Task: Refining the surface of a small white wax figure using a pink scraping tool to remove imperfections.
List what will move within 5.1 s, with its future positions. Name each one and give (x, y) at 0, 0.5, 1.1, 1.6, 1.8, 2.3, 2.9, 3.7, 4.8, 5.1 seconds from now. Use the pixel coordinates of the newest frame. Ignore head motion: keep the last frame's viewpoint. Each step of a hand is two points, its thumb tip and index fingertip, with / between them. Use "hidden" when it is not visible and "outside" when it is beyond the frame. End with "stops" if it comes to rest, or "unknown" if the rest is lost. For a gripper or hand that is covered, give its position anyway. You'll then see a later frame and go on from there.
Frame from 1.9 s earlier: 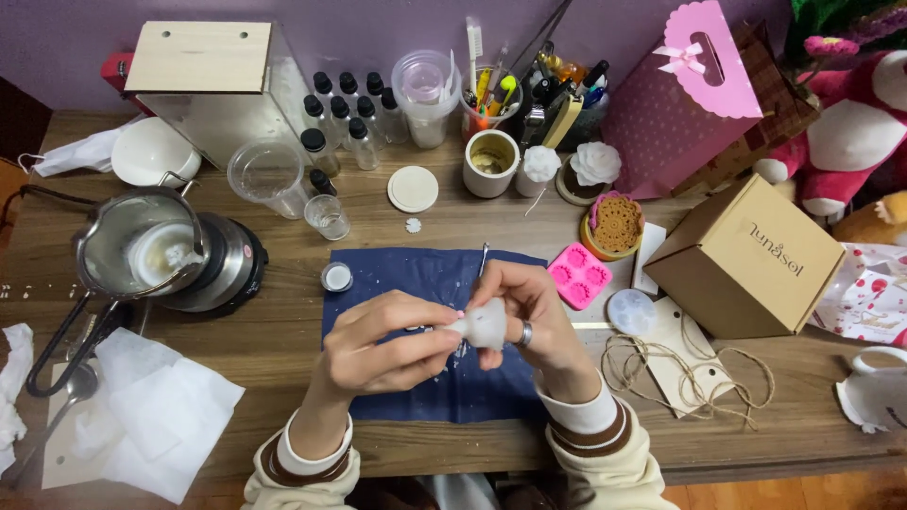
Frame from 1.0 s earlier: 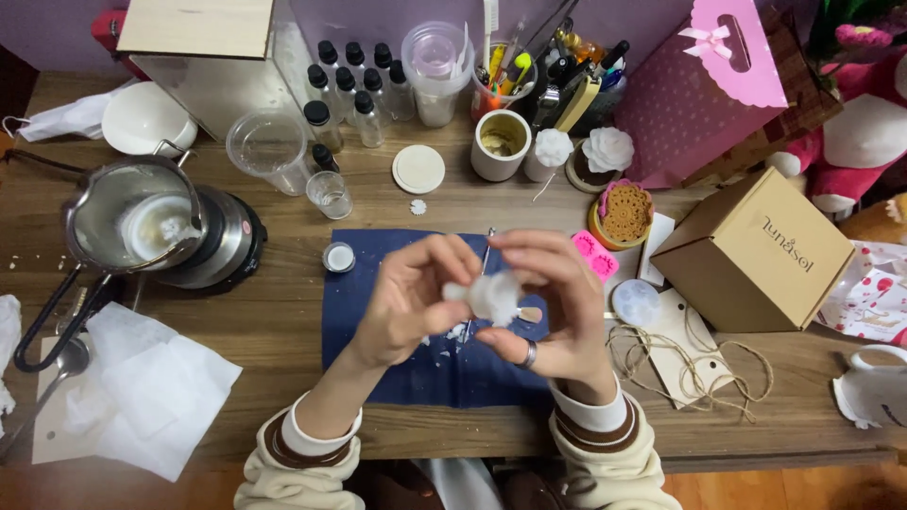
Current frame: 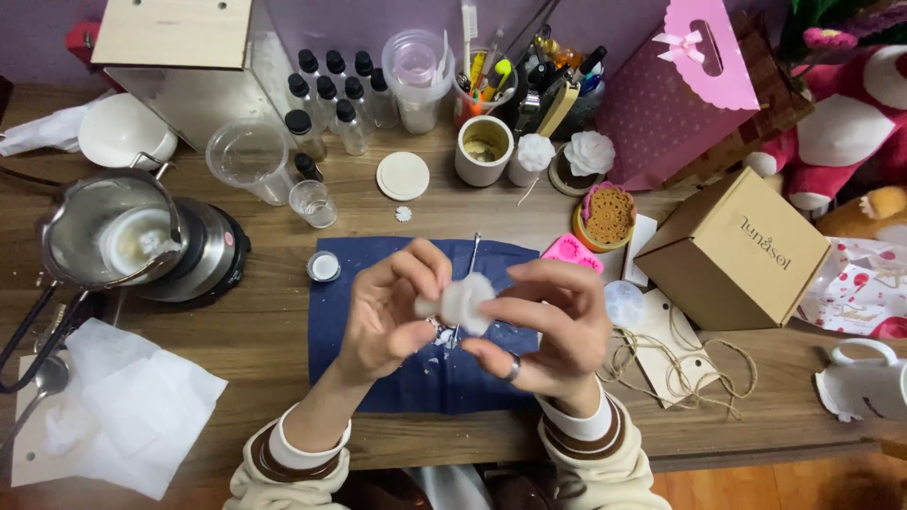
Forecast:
small white wax figure in translucent mold: (462, 305) (460, 330) (467, 255) (453, 255) (460, 307) (465, 247) (462, 259) (462, 273) (456, 274) (452, 278)
left hand: (443, 319)/(435, 302) (443, 325)/(436, 311) (441, 241)/(447, 244) (429, 262)/(427, 252) (445, 297)/(446, 277) (456, 268)/(448, 257) (455, 278)/(459, 280) (445, 282)/(467, 298) (442, 294)/(445, 297) (456, 301)/(425, 274)
right hand: (472, 332)/(490, 307) (483, 342)/(466, 344) (462, 269)/(470, 264) (516, 248)/(502, 278) (475, 302)/(485, 328) (476, 262)/(485, 276) (482, 270)/(479, 277) (500, 272)/(486, 298) (481, 288)/(485, 290) (478, 291)/(483, 295)

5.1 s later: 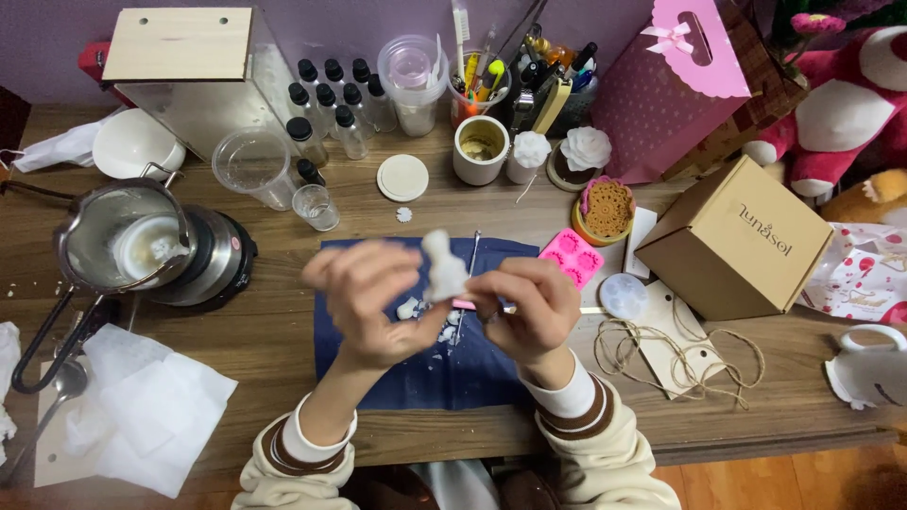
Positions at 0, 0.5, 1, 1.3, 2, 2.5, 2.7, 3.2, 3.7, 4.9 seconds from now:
small white wax figure in translucent mold: (444, 269) (452, 309) (456, 315) (462, 316) (465, 318) (468, 309) (463, 313) (466, 325) (467, 326) (443, 331)
left hand: (448, 291)/(416, 265) (433, 305)/(441, 289) (442, 304)/(445, 299) (443, 306)/(446, 309) (442, 307)/(452, 297) (445, 313)/(447, 298) (445, 309)/(450, 290) (448, 316)/(451, 314) (449, 323)/(453, 325) (446, 314)/(453, 303)
right hand: (470, 281)/(475, 285) (447, 308)/(453, 291) (445, 318)/(453, 293) (451, 312)/(454, 294) (455, 327)/(462, 301) (463, 315)/(467, 283) (461, 313)/(468, 296) (461, 320)/(460, 305) (466, 323)/(464, 307) (475, 310)/(467, 332)

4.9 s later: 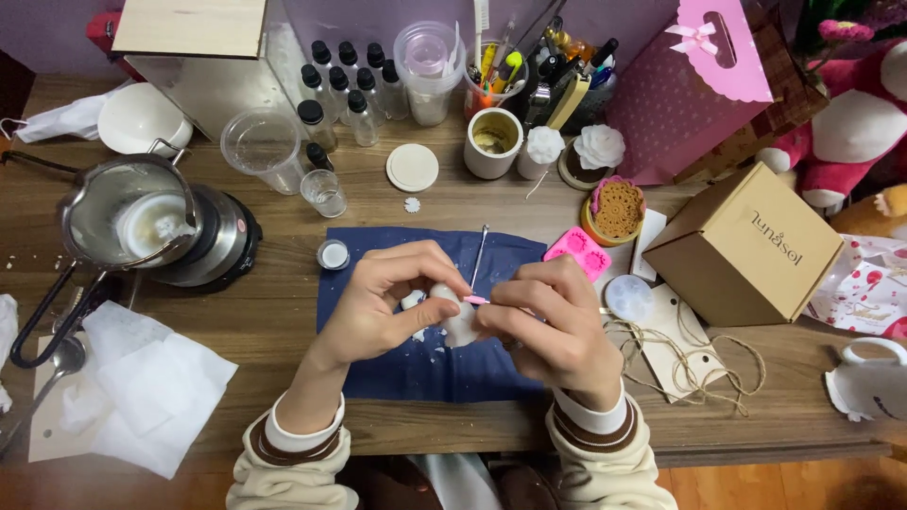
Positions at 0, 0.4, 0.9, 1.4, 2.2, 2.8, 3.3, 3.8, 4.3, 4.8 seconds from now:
small white wax figure in translucent mold: (458, 320) (461, 329) (467, 296) (472, 249) (485, 268) (479, 291) (476, 272) (470, 276) (464, 286) (462, 268)
left hand: (462, 303)/(469, 293) (461, 315)/(472, 305) (459, 290)/(463, 260) (465, 262)/(458, 266) (470, 293)/(455, 284) (471, 327)/(465, 315) (464, 297)/(460, 296) (457, 286)/(453, 288) (461, 285)/(460, 292) (454, 277)/(453, 271)
right hand: (492, 301)/(482, 322) (472, 343)/(484, 329) (481, 308)/(491, 299) (482, 259)/(490, 261) (496, 293)/(499, 284) (492, 322)/(492, 314) (484, 303)/(483, 292) (487, 298)/(496, 286) (483, 294)/(489, 287) (476, 285)/(483, 273)

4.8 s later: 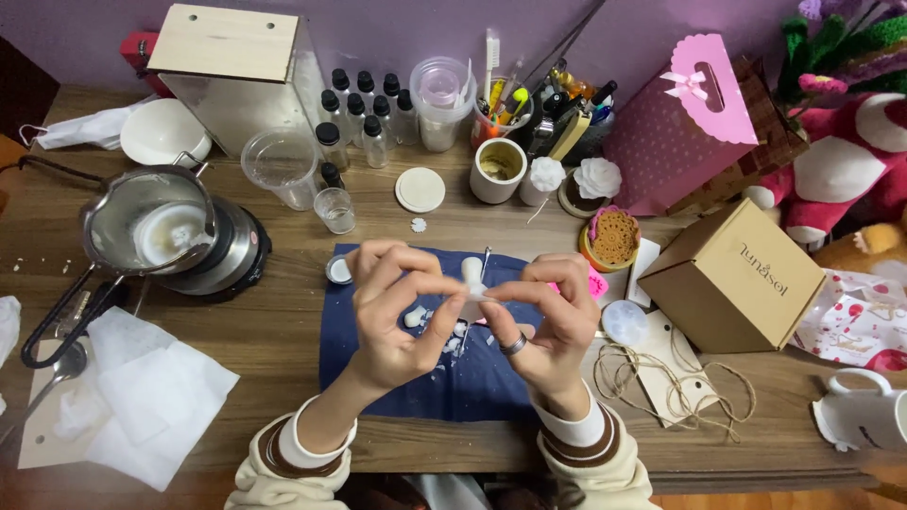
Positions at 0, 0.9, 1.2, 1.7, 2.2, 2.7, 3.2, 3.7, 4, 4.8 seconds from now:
small white wax figure in translucent mold: (472, 288) (477, 279) (476, 286) (472, 285) (477, 290) (471, 283) (481, 289) (483, 309) (480, 309) (463, 302)
left hand: (465, 296)/(464, 291) (467, 300)/(467, 297) (478, 304)/(480, 305) (466, 298)/(469, 298) (476, 307)/(476, 308) (464, 295)/(465, 297) (475, 304)/(483, 312) (463, 316)/(477, 335) (472, 322)/(488, 335) (460, 312)/(457, 314)
right hand: (485, 304)/(491, 294) (495, 300)/(503, 288) (486, 310)/(492, 302) (485, 307)/(492, 297) (487, 314)/(490, 309) (483, 306)/(497, 287) (490, 311)/(495, 315) (506, 316)/(497, 331) (499, 321)/(498, 334) (483, 324)/(483, 312)

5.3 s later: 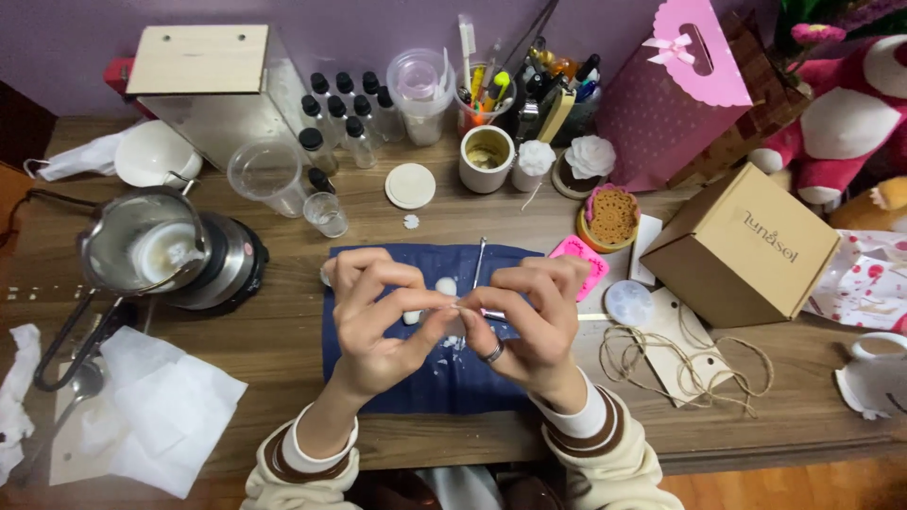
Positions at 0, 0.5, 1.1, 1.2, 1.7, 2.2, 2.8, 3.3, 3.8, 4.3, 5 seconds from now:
small white wax figure in translucent mold: (448, 299) (439, 299) (465, 301) (467, 312) (453, 333) (468, 352) (471, 346) (470, 313) (520, 331) (515, 334) (460, 301)
left hand: (458, 305)/(452, 307) (430, 288)/(438, 289) (452, 320)/(453, 310) (450, 335)/(455, 330) (439, 332)/(457, 285) (457, 341)/(461, 325) (452, 329)/(468, 319) (456, 308)/(465, 294) (509, 332)/(521, 325) (505, 345)/(508, 330) (446, 286)/(454, 256)
right hand: (462, 312)/(470, 308) (528, 332)/(518, 326) (486, 311)/(484, 316) (494, 321)/(488, 331) (487, 337)/(480, 347) (464, 355)/(469, 344) (476, 361)/(479, 334) (520, 355)/(511, 277) (614, 342)/(523, 247) (603, 323)/(513, 241) (457, 321)/(478, 282)

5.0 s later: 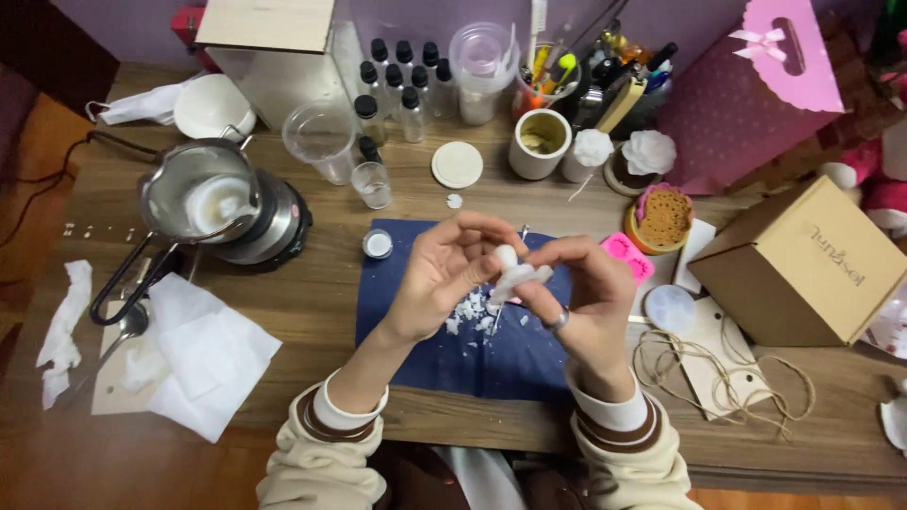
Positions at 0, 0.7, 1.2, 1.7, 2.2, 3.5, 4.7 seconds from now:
small white wax figure in translucent mold: (514, 275) (513, 266) (511, 260) (532, 267) (527, 269) (513, 290) (542, 233)
left hand: (504, 257)/(514, 229) (494, 255)/(502, 237) (504, 273)/(503, 256) (518, 280)/(522, 258) (516, 267)/(527, 253) (515, 289)/(503, 280) (494, 252)/(492, 226)
right hand: (508, 294)/(533, 258) (531, 274)/(554, 230) (541, 301)/(539, 267) (529, 286)/(544, 278) (528, 279)/(542, 278) (513, 282)/(522, 277) (565, 243)/(574, 235)

